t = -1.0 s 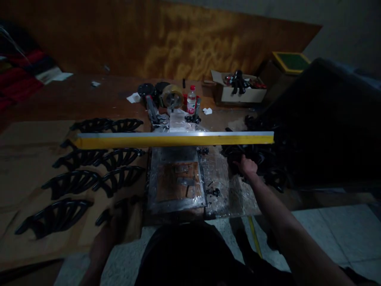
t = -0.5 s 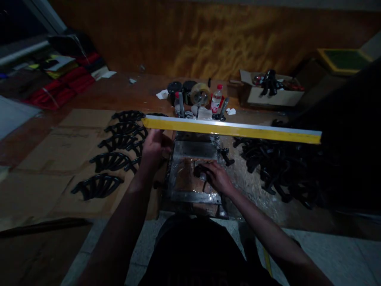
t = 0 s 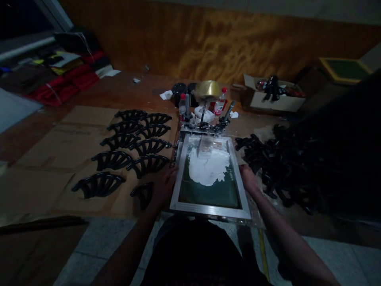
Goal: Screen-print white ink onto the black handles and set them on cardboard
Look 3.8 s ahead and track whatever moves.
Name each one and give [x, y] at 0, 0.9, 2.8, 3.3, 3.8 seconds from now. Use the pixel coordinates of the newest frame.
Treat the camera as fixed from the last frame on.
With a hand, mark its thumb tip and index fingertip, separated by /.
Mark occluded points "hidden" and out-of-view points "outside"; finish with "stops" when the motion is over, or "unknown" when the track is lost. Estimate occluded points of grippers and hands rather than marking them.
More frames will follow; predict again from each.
aluminium screen-printing frame: [210, 175] [207, 174] [240, 131] [240, 131] [212, 172]
small ink squeegee: [206, 145] [200, 179] hidden hidden [209, 118]
black plastic handle: hidden hidden [238, 163] [207, 175] hidden
left hand: [174, 172]/[178, 168] [180, 177]/[178, 169] [140, 193]/[140, 193] [162, 137]/[171, 141] [178, 165]/[182, 163]
right hand: [236, 165]/[235, 163] [206, 181]/[201, 179] [240, 168]/[235, 166] [217, 175]/[209, 170] [239, 160]/[236, 159]

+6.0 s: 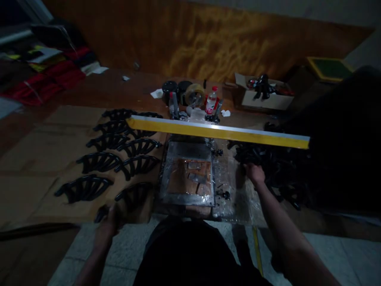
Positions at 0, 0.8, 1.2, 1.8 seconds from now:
aluminium screen-printing frame: [214, 131] [231, 136] [200, 174] [202, 174]
small ink squeegee: [197, 116] [197, 116] [197, 116] [184, 172]
black plastic handle: [163, 183] [111, 203] stops
black plastic handle: [249, 168] [192, 172] hidden hidden
right hand: [244, 164]/[245, 166] [198, 177]/[192, 171] [209, 149]/[211, 137] [198, 178]/[192, 176]

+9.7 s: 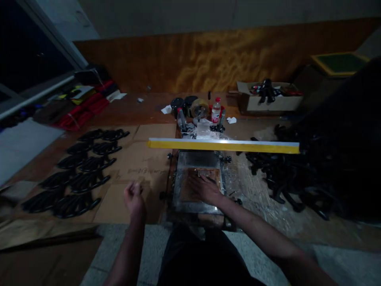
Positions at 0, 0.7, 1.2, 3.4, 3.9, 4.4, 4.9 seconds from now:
aluminium screen-printing frame: [220, 146] [208, 180] [208, 180] [171, 156] stops
small ink squeegee: [204, 129] [204, 129] [203, 189] [203, 130] stops
black plastic handle: [199, 180] hidden hidden hidden hidden [156, 185] [156, 183]
black plastic handle: hidden hidden hidden hidden [269, 178] [246, 168] [200, 180]
right hand: [194, 195]/[188, 184] [211, 159]/[210, 148] [207, 190]/[203, 190] [301, 186]/[314, 190] [266, 177]/[274, 177] [248, 171]/[246, 163] [203, 180]/[199, 178]

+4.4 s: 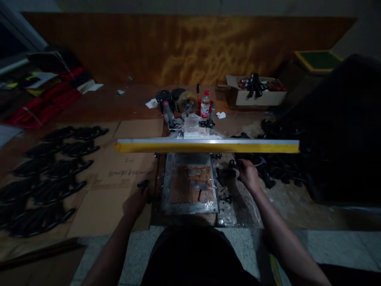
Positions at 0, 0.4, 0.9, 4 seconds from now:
aluminium screen-printing frame: [205, 146] [205, 146] [197, 181] [204, 172]
black plastic handle: [237, 166] [190, 180] hidden [125, 194]
left hand: [146, 189]/[144, 192] [141, 161]/[148, 166] [160, 172]/[167, 171] [155, 164]/[166, 165]
right hand: [238, 167]/[236, 160] [194, 179]/[189, 178] [228, 152]/[226, 148] [225, 154]/[221, 155]

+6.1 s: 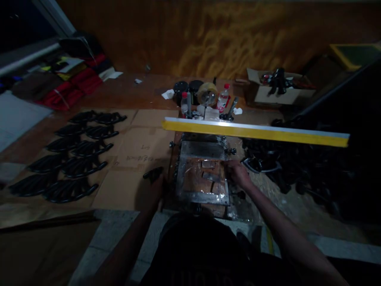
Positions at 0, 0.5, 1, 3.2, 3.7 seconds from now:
aluminium screen-printing frame: [244, 132] [244, 132] [219, 167] [240, 132] [240, 132]
black plastic handle: [230, 170] [210, 171] hidden [134, 189] hidden
black plastic handle: hidden hidden hidden [247, 164] [219, 165]
right hand: [227, 172]/[220, 168] [214, 171]/[209, 168] [239, 154]/[234, 156] [247, 167]/[245, 167] [225, 167]/[219, 160]

